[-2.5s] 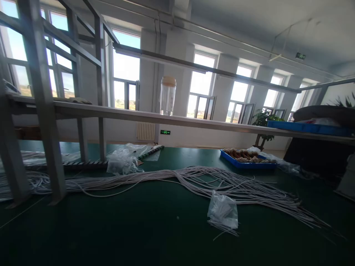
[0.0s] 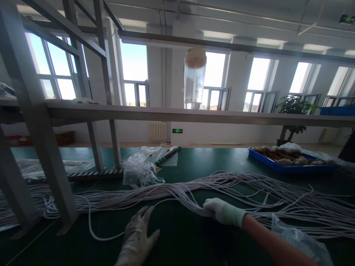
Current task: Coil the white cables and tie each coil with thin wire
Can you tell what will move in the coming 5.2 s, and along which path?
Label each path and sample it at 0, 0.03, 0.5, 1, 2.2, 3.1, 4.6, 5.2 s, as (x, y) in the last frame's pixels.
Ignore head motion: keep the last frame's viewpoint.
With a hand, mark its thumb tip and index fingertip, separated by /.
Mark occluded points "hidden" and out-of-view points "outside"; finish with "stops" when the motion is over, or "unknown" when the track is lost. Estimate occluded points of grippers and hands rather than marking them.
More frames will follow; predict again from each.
bunch of white cables: hidden hidden (202, 242) (188, 252) outside outside (204, 263) outside
left hand: (154, 230)/(152, 209) (154, 229)/(152, 205) (188, 224)/(185, 205) outside/(178, 256) outside outside (190, 255)/(191, 239) outside/(190, 253)

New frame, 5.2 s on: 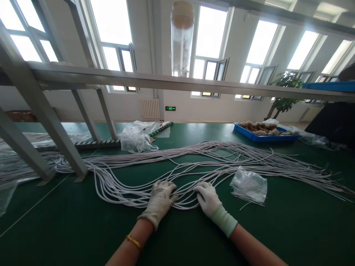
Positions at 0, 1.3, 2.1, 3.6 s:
bunch of white cables: (184, 194) (184, 193) (181, 205) (186, 183)
left hand: (178, 195)/(177, 187) (176, 196)/(173, 181) (181, 196)/(180, 198) (182, 188)/(178, 181)
right hand: (200, 195)/(193, 191) (197, 197)/(191, 193) (187, 209)/(182, 202) (196, 190)/(196, 186)

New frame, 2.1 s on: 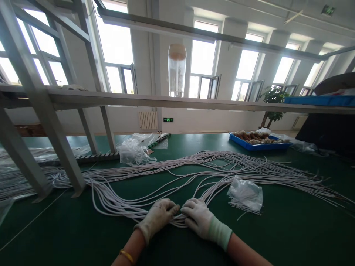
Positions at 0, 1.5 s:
bunch of white cables: (179, 217) (184, 194)
left hand: (178, 207)/(179, 210) (180, 199)/(176, 193)
right hand: (185, 222)/(180, 214) (194, 201)/(194, 197)

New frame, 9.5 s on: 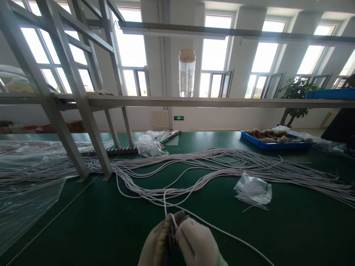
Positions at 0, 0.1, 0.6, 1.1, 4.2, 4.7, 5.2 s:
single white cable: (172, 224) (170, 226) (166, 229) (161, 221) (152, 236) (162, 236) (162, 224)
left hand: (172, 227)/(174, 222) (166, 214)/(173, 214) (164, 217)/(178, 225) (153, 205)/(168, 205) unknown
right hand: (175, 229)/(175, 240) (171, 243)/(172, 255) (183, 206)/(186, 215) (172, 252)/(174, 264) (180, 213)/(182, 221) (175, 208)/(173, 218) (177, 212)/(174, 219)

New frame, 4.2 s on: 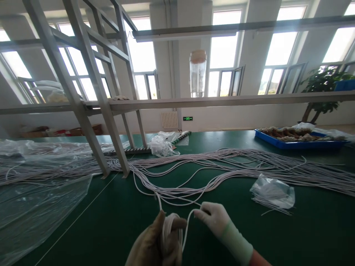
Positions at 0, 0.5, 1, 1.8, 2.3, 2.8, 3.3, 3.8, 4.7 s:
single white cable: (170, 231) (179, 231) (179, 220) (172, 220) (144, 215) (141, 217) (188, 232) (177, 221) (176, 220)
right hand: (195, 211)/(198, 219) (190, 206)/(189, 215) (192, 210)/(190, 216) (177, 248)/(179, 254) unknown

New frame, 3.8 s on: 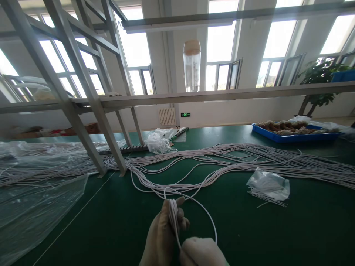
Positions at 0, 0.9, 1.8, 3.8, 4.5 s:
single white cable: (174, 217) (174, 216) (175, 218) (170, 220) (174, 227)
right hand: (181, 258)/outside (186, 254)/(183, 262) (187, 238)/(186, 243) (182, 244)/(181, 253) (181, 204)/(184, 209)

